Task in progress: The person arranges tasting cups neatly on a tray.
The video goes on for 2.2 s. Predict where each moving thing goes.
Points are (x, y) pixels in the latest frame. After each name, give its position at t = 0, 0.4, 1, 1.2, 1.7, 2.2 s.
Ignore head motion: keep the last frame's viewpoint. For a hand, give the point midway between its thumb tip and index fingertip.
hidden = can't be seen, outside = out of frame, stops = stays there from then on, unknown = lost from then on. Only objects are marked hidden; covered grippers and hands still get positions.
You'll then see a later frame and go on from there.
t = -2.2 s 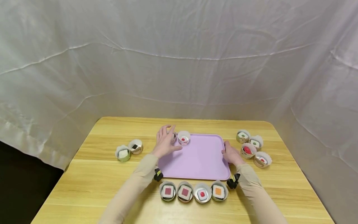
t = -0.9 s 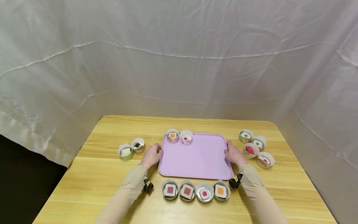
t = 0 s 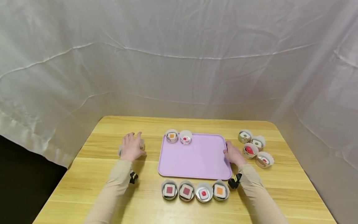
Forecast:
tasting cup with black-topped piece: hidden (140, 146) (139, 146) (140, 145) (145, 142) (154, 143)
left hand: (145, 143) (142, 144) (141, 144) (142, 143) (147, 143) (156, 143)

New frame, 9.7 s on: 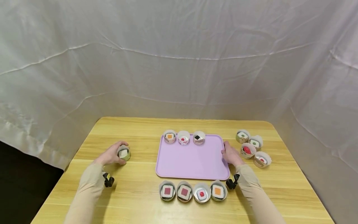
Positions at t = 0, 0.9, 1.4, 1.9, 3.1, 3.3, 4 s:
tasting cup with pale green square piece: (124, 153) (127, 152) (135, 151) (143, 152) (167, 151) (172, 152) (186, 149)
left hand: (128, 155) (130, 153) (137, 151) (146, 152) (170, 153) (175, 152) (188, 150)

